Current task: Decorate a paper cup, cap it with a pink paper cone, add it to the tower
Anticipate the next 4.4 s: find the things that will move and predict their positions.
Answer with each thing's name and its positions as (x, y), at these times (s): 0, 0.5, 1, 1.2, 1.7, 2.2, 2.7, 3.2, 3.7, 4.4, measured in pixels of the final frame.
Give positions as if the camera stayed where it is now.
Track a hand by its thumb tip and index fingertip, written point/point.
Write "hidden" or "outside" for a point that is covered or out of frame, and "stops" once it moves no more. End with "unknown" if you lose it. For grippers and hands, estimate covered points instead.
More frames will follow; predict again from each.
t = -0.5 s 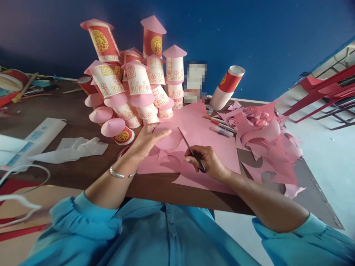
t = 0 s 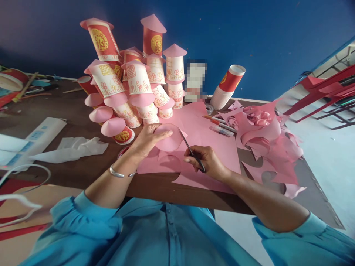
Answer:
pink paper circle: (168, 137) (168, 137) (168, 137) (167, 137) (168, 139) (169, 143) (169, 144) (167, 143) (168, 143) (168, 146)

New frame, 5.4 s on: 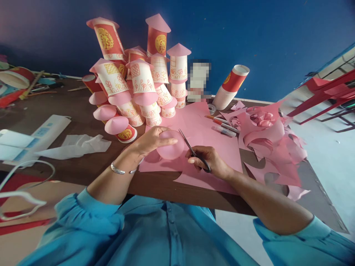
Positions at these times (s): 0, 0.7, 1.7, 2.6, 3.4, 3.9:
pink paper circle: (170, 145) (171, 145) (171, 141) (179, 146) (186, 142) (186, 141)
black-handled scissors: (194, 153) (194, 153) (195, 149) (198, 147) (205, 142) (207, 139)
left hand: (180, 141)/(178, 140) (181, 142)/(180, 141) (179, 137)/(179, 136) (186, 144)/(178, 145) (187, 143)/(186, 142) (173, 136)/(178, 137)
right hand: (187, 161)/(190, 162) (186, 161)/(189, 163) (188, 156)/(191, 158) (188, 150)/(192, 150) (194, 143)/(200, 149) (202, 136)/(200, 145)

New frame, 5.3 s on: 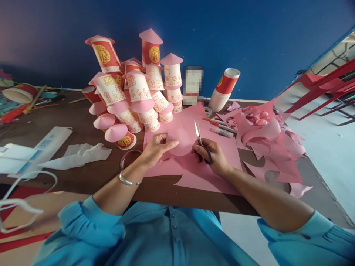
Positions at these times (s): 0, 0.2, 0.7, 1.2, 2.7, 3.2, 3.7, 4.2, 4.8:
pink paper circle: (180, 142) (173, 135) (172, 138) (173, 139) (167, 129) (174, 136) (180, 146) (181, 144) (176, 141)
black-handled scissors: (201, 145) (199, 148) (194, 154) (194, 156) (199, 142) (211, 141) (212, 138) stops
left hand: (181, 142)/(181, 142) (175, 135)/(171, 141) (174, 135)/(171, 139) (174, 137)/(176, 136) (166, 130)/(167, 130) (173, 135)/(171, 141) (180, 145)/(173, 147) (180, 143)/(174, 145) (177, 138)/(176, 140)
right hand: (191, 145)/(195, 152) (189, 152)/(192, 152) (184, 166)/(187, 160) (184, 164)/(187, 163) (197, 148)/(196, 140) (209, 145)/(205, 134) (210, 145)/(207, 139) (211, 141)/(205, 137) (213, 143)/(205, 132)

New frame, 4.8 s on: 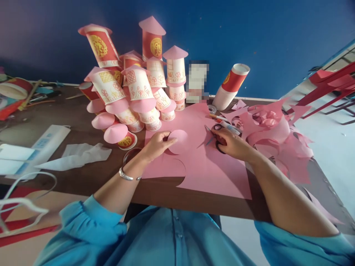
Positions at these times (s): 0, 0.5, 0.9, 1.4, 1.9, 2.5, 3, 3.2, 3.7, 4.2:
pink paper circle: (178, 142) (178, 142) (178, 142) (178, 140) (169, 137) (169, 146) (164, 146) (167, 144) (159, 145) (173, 145)
black-handled scissors: (216, 137) (214, 132) (222, 137) (226, 142) stops
left hand: (180, 139)/(178, 140) (180, 139)/(179, 140) (181, 141)/(174, 143) (180, 138)/(171, 142) unknown
right hand: (217, 143)/(209, 132) (217, 137)/(211, 128) (225, 142)/(221, 138) (217, 140)/(215, 136) (171, 146)/(181, 147) (180, 143)/(180, 130) (189, 172)/(181, 160) (189, 170)/(182, 153) (192, 145)/(191, 146) (232, 136)/(226, 130)

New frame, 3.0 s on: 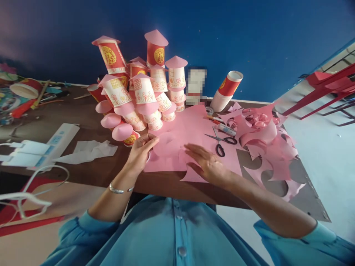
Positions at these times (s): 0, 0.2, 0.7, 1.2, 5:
pink paper circle: (165, 145) (168, 143) (161, 143) (173, 143) (178, 146)
white tissue: (88, 151) (88, 151) (88, 151) (88, 151) (132, 172)
left hand: (160, 139)/(156, 143) (161, 135)/(158, 140) (154, 136)/(150, 140) (169, 136)/(164, 141) (127, 175)/(123, 185)
right hand: (187, 167)/(180, 157) (186, 166)/(181, 151) (190, 144)/(189, 145) (225, 136)/(221, 131) (194, 164)/(189, 164)

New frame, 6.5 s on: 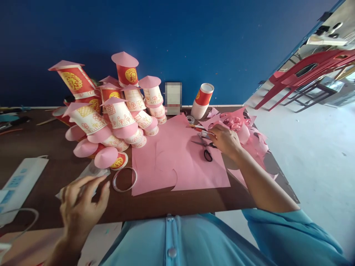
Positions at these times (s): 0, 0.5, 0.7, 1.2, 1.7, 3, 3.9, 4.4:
red paper cup with pink cone roof: (127, 70) (127, 70) (127, 70) (127, 70) (127, 70) (127, 70) (132, 81) (127, 78)
left hand: (109, 181)/(108, 177) (155, 194)/(161, 188) (156, 192)/(159, 185) (155, 192)/(158, 187) (154, 192)/(158, 187) (151, 189)/(158, 185) (136, 194)/(143, 193) (133, 195)/(141, 193)
right hand: (208, 133)/(206, 133) (180, 140)/(178, 134) (182, 142)/(180, 137) (183, 135)/(180, 128) (180, 135)/(176, 128) (191, 123)/(188, 118) (134, 84)/(137, 64) (136, 79)/(129, 66)

